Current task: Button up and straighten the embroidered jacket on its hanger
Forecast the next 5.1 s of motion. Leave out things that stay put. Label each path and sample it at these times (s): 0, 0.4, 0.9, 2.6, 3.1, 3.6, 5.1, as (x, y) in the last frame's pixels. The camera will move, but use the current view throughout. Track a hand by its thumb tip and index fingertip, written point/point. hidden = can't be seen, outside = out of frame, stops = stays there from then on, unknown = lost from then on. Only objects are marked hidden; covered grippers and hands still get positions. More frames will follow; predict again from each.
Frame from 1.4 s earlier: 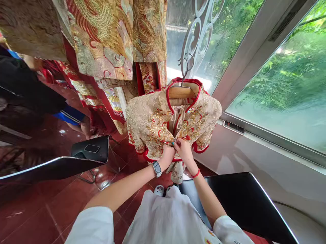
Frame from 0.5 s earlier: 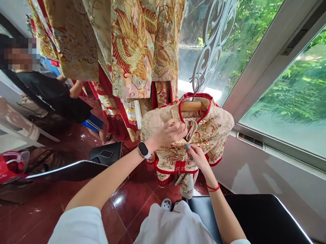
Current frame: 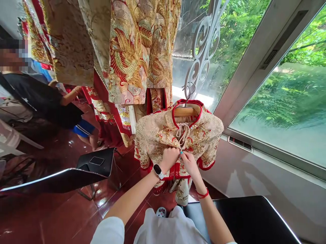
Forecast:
left hand: (176, 152)/(176, 155) (179, 153)/(177, 156) (180, 151)/(181, 147) unknown
right hand: (180, 153)/(185, 159) (184, 144)/(188, 151) (182, 150)/(184, 158) (181, 147)/(182, 154) (180, 147)/(180, 153) (180, 147)/(181, 154) (222, 123)/(219, 124)

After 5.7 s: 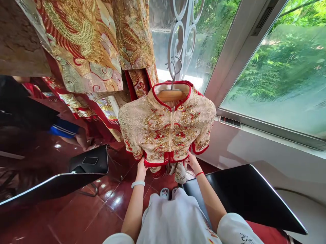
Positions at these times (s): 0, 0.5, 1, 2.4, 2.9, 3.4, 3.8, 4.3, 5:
right hand: (186, 151)/(186, 155) (191, 152)/(193, 151) (174, 139)/(169, 132) (213, 98)/(210, 103) (188, 150)/(188, 154) (188, 152)/(191, 154) (170, 146)/(167, 139) (171, 131)/(167, 123) (208, 99)/(207, 102)

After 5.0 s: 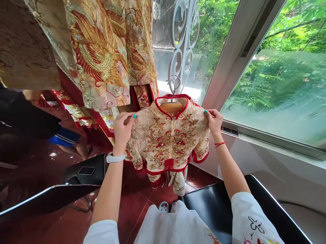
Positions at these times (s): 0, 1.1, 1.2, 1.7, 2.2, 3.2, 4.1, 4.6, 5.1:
left hand: (134, 117)/(136, 116) (137, 125)/(127, 118) (137, 126)/(127, 118) (163, 163)/(160, 153) (148, 167)/(146, 166) (130, 165)/(132, 166) (147, 171)/(147, 171) (150, 174)/(147, 176) (151, 173)/(148, 171)
right hand: (205, 112)/(205, 113) (210, 119)/(204, 119) (210, 119)/(205, 118) (175, 159)/(175, 150) unknown

